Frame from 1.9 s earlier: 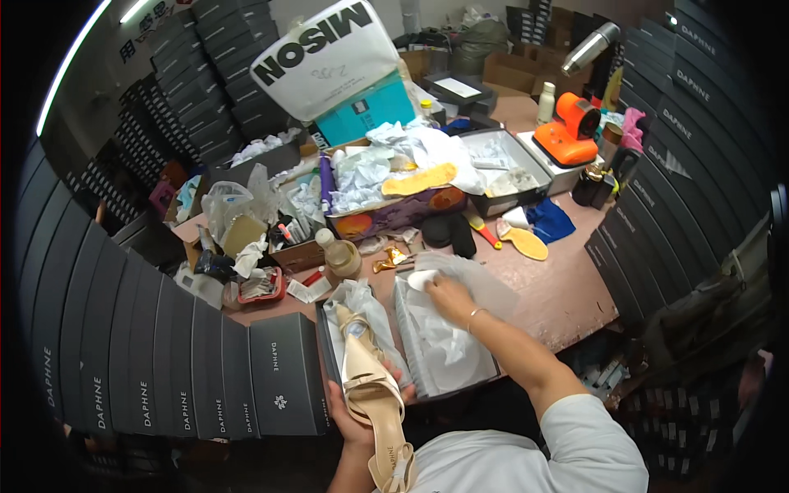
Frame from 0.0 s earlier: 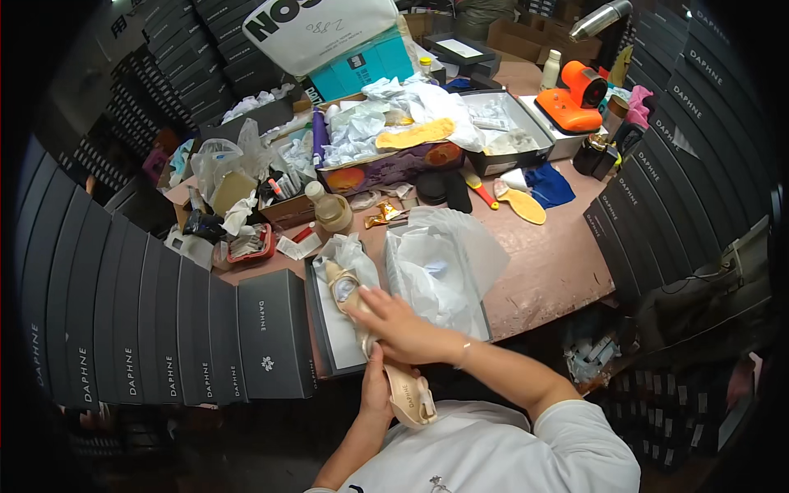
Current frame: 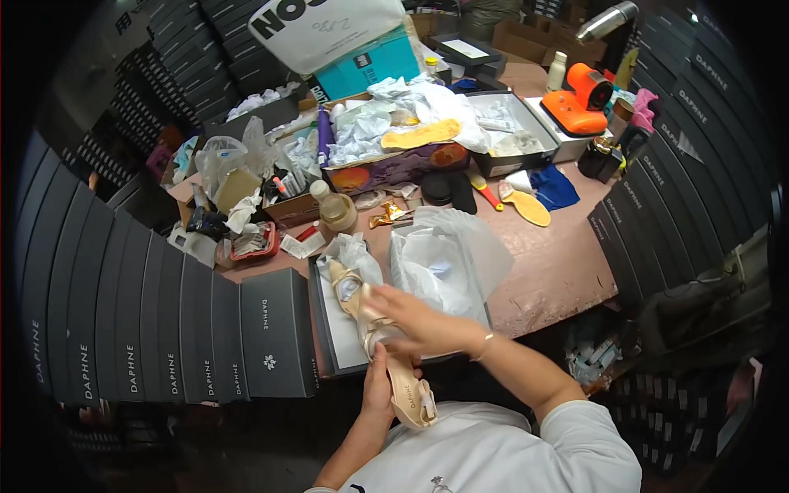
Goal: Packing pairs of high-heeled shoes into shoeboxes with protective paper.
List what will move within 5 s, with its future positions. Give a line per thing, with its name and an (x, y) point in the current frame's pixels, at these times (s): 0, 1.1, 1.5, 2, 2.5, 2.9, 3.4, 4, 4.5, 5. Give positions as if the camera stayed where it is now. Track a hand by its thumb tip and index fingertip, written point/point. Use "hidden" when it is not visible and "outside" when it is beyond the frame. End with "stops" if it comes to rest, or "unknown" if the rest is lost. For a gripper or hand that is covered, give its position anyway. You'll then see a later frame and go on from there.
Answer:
cream high-heeled shoe: (397, 367) (397, 354) (408, 332) (433, 293) (425, 294) (434, 280) (422, 232) (413, 336) (413, 334) (503, 246)
cream high-heeled shoe: (345, 285) (345, 285) (345, 285) (361, 299) (304, 251) (314, 292) (315, 295) (369, 358) (361, 357) (390, 334)
white paper stuffing wad: hidden (396, 334) (399, 308) (431, 282) (427, 282) (438, 275) hidden hidden hidden hidden
left hand: (373, 342)/(405, 341) (374, 336)/(422, 343) (390, 320)/(432, 318) (349, 316)/(362, 296) (325, 281)/(323, 272) (340, 319)/(341, 300) (342, 329)/(347, 312) (353, 338)/(384, 329) (353, 344)/(380, 334) (387, 373)/(379, 362)
right hand: (396, 322)/(374, 285) (391, 345)/(392, 285) (408, 308)/(403, 270) (448, 293)/(441, 280) (447, 330)/(422, 312) (442, 305)/(432, 303) (433, 277)/(428, 270) (419, 310)/(394, 320) (427, 311)/(407, 321) (507, 255)/(517, 249)

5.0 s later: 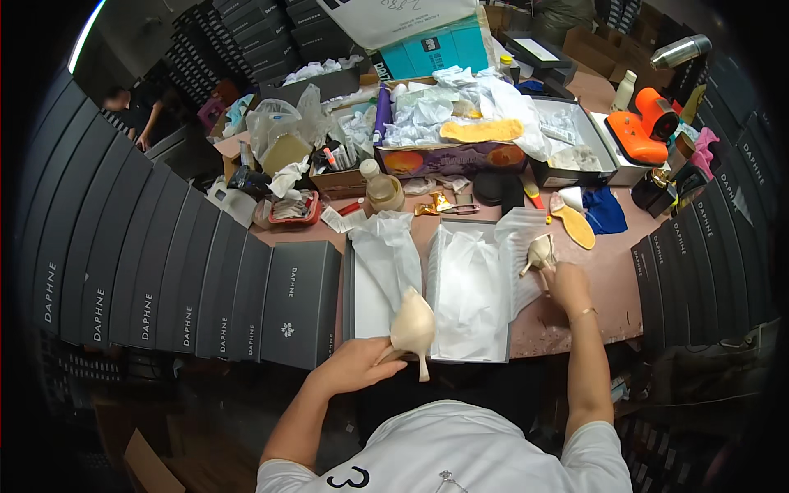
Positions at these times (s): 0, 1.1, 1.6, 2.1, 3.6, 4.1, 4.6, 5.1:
cream high-heeled shoe: (541, 259) (552, 281) stops
cream high-heeled shoe: (412, 330) (524, 301) (523, 318) (452, 364) (385, 222) (545, 349) (614, 340) (589, 347)
white translucent shoe bag: (390, 254) (389, 238) (374, 203) (421, 299) (391, 280) (541, 336) (592, 340) (565, 360)
left hand: (401, 366)/(395, 353) (354, 202)/(353, 213) (319, 184)/(326, 175) (372, 313)/(375, 273) (386, 292)/(365, 262) (514, 390)/(511, 355) (464, 213)/(461, 213) (474, 244)/(474, 241)
right hand: (544, 269)/(554, 264) (564, 342)/(515, 318) (567, 356)/(521, 335) (508, 396)/(456, 363) (633, 428)/(636, 377) (554, 358)/(559, 326) (593, 364)/(589, 332) (569, 380)/(577, 344)

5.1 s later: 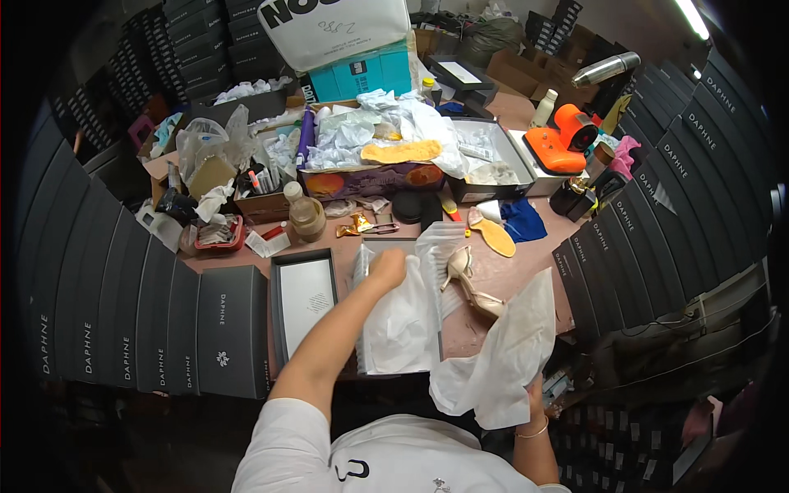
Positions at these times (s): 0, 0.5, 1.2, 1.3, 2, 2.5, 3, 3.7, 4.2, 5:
cream high-heeled shoe: (472, 287) (472, 287) (379, 385) (373, 380) (429, 385) (420, 340) (418, 322) (453, 316) hidden hidden
cream high-heeled shoe: (524, 345) (380, 301) hidden hidden hidden hidden hidden hidden (388, 321) (388, 304)
white translucent shoe bag: (503, 357) (383, 315) (389, 338) (389, 338) (389, 338) (389, 338) (389, 338) (389, 338) (389, 338) (386, 312)
white translucent shoe bag: (398, 314) (389, 201) (366, 270) (366, 270) (367, 257) (361, 279) (363, 277) (455, 313) (509, 297) (502, 301)
left hand: (401, 259)/(400, 257) (367, 244)/(356, 241) (376, 339)/(409, 335) (367, 340)/(375, 326) (346, 288)/(337, 267) (335, 295)/(336, 280) (358, 287)/(360, 275) (486, 423)/(505, 410) (349, 377)/(361, 385) (367, 363)/(376, 374)
right hand: (509, 378)/(512, 345) (390, 329)/(401, 309) (417, 375)/(403, 345) (414, 394)/(403, 347) (495, 413)/(453, 395) (465, 346)/(430, 340) (479, 325)/(444, 320) (453, 329)/(438, 304) (485, 311)/(484, 302) (391, 342)/(406, 338)

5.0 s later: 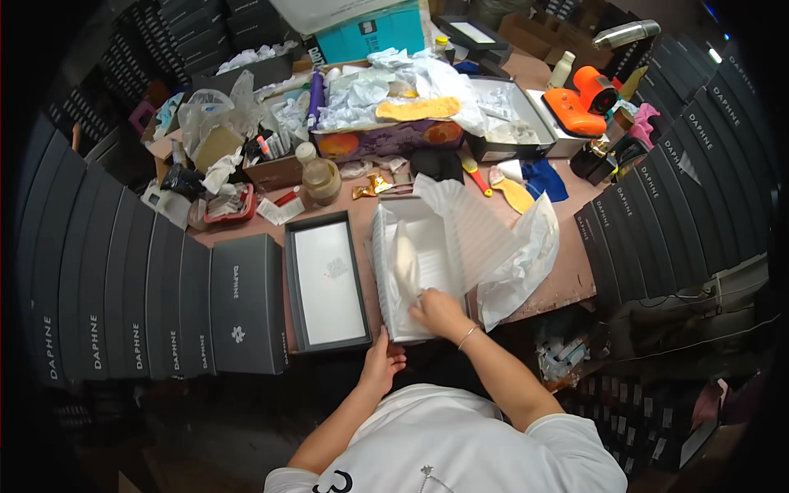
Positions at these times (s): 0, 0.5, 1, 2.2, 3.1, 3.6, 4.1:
white translucent shoe bag: (524, 261) (524, 261) (524, 261) (524, 261) (326, 338) (403, 261) (401, 267)
ribbed white foam sheet: (466, 240) (433, 263) (445, 260) (450, 247) (470, 247) (470, 247) (457, 266)
left hand: (388, 332)/(398, 343) (399, 340)/(393, 339) (429, 292)/(429, 274) (467, 256)/(465, 239) (264, 323)/(259, 298) (417, 273)/(402, 259) (426, 284)/(384, 257)
right hand: (412, 308)/(427, 304) (414, 306)/(424, 303) (486, 237)/(489, 241) (515, 267)/(516, 254) (417, 386)/(385, 340) (417, 314)/(434, 281) (446, 310)/(450, 305)

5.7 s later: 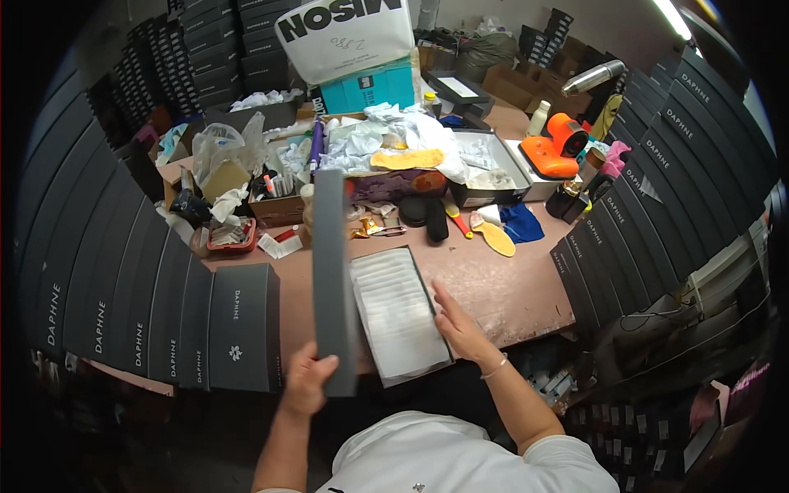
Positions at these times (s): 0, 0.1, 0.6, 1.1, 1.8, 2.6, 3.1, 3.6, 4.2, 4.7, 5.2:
dark grey shoebox base: (399, 316) (399, 316) (402, 327) (684, 144) hidden hidden hidden hidden hidden hidden hidden
dark grey DAPHNE shoebox lid: (333, 283) (420, 295) (404, 316) (697, 133) hidden hidden hidden hidden hidden hidden hidden
dark grey DAPHNE shoebox lid: (239, 327) (239, 327) (239, 327) (239, 327) (239, 327) (239, 327) (246, 328) (408, 322) (319, 324) (308, 329) (308, 329)
dark grey shoebox base: hidden hidden hidden hidden hidden hidden (275, 331) (411, 331) (411, 315) stops
ribbed white foam sheet: hidden hidden hidden hidden hidden hidden hidden hidden (408, 320) (410, 324) (387, 324)
left hand: (332, 349)/(344, 336) (391, 367)/(390, 346) (373, 342)/(370, 338) (630, 96)/(643, 103) (625, 223)/(607, 146) (271, 288)/(257, 268) (245, 356)/(218, 345) (376, 353)/(373, 350) (282, 342)/(269, 323) (419, 340)/(421, 312) (337, 341)/(340, 342)
right hand: (428, 319)/(429, 289) (447, 316)/(454, 287) (420, 311)/(418, 309) (652, 243)/(683, 230) unknown

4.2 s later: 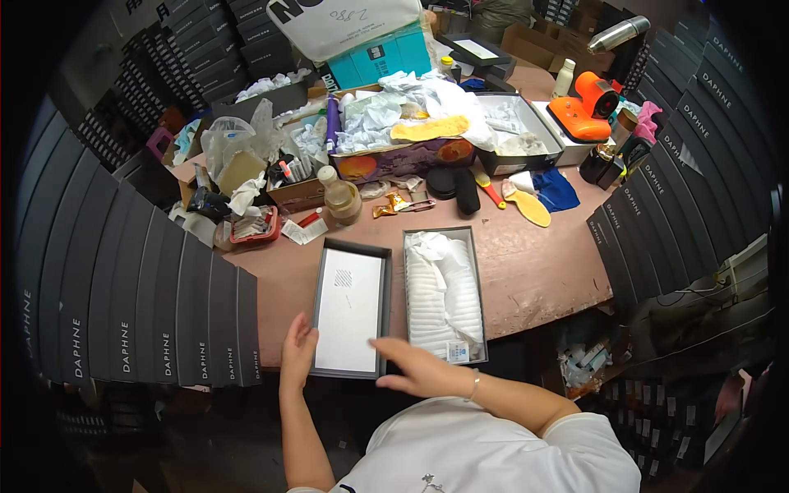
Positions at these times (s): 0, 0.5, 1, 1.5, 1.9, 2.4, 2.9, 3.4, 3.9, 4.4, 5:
ribbed white foam sheet: (441, 302) (444, 305) (421, 305) (414, 278) (372, 280) (370, 286) (354, 290) (362, 290) (386, 282) (460, 256) (451, 283)
small white desiccant packet: (459, 351) (458, 345) (462, 334) (533, 283) (405, 311) (395, 301) (380, 301) (435, 303) hidden hidden hidden
shoe wrapped in white bag: (432, 249) (432, 249) (432, 249) (432, 249) (432, 249) (456, 300) (520, 255) (533, 286) stops
cream high-heeled shoe: hidden hidden hidden hidden hidden (425, 291) (425, 291) (483, 249) (432, 285) (423, 268) (428, 271)
white translucent shoe bag: hidden hidden hidden (424, 299) (424, 299) (424, 299) (424, 299) (484, 260) (435, 301) (431, 292) (429, 287)
left hand: (314, 330)/(301, 310) (454, 320)/(456, 290) (371, 324)/(374, 325) (429, 300)/(416, 288) (405, 301)/(411, 292) (394, 295)/(385, 279) (382, 292)/(377, 276) (401, 279)/(404, 272) (411, 297)/(394, 279) (386, 300)/(395, 277) (382, 303)/(368, 282)
right hand: (389, 374)/(382, 337) (454, 364)/(457, 342) (464, 339)/(457, 337) (525, 285)/(522, 283) (440, 308)/(440, 277) (448, 269)/(451, 231) (478, 265)/(484, 234) (488, 278)/(481, 271) (458, 309)/(466, 279) (493, 296)/(492, 261) (426, 311)/(434, 296)

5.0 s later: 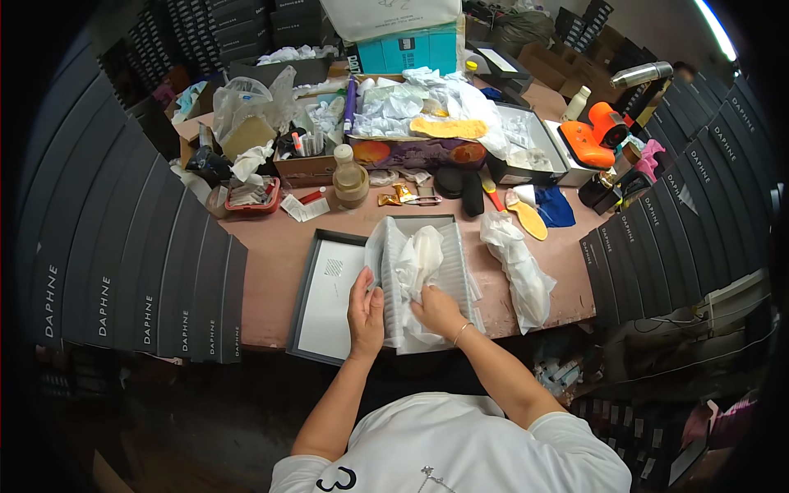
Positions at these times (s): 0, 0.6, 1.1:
cream high-heeled shoe: (422, 265) (415, 256) (491, 273)
white translucent shoe bag: (419, 281) (356, 282) (358, 244)
left hand: (377, 291)/(363, 269) (303, 277)/(321, 257) (310, 240)/(329, 212)
right hand: (415, 305)/(424, 291) (373, 355)/(361, 326) (523, 286)/(521, 274)

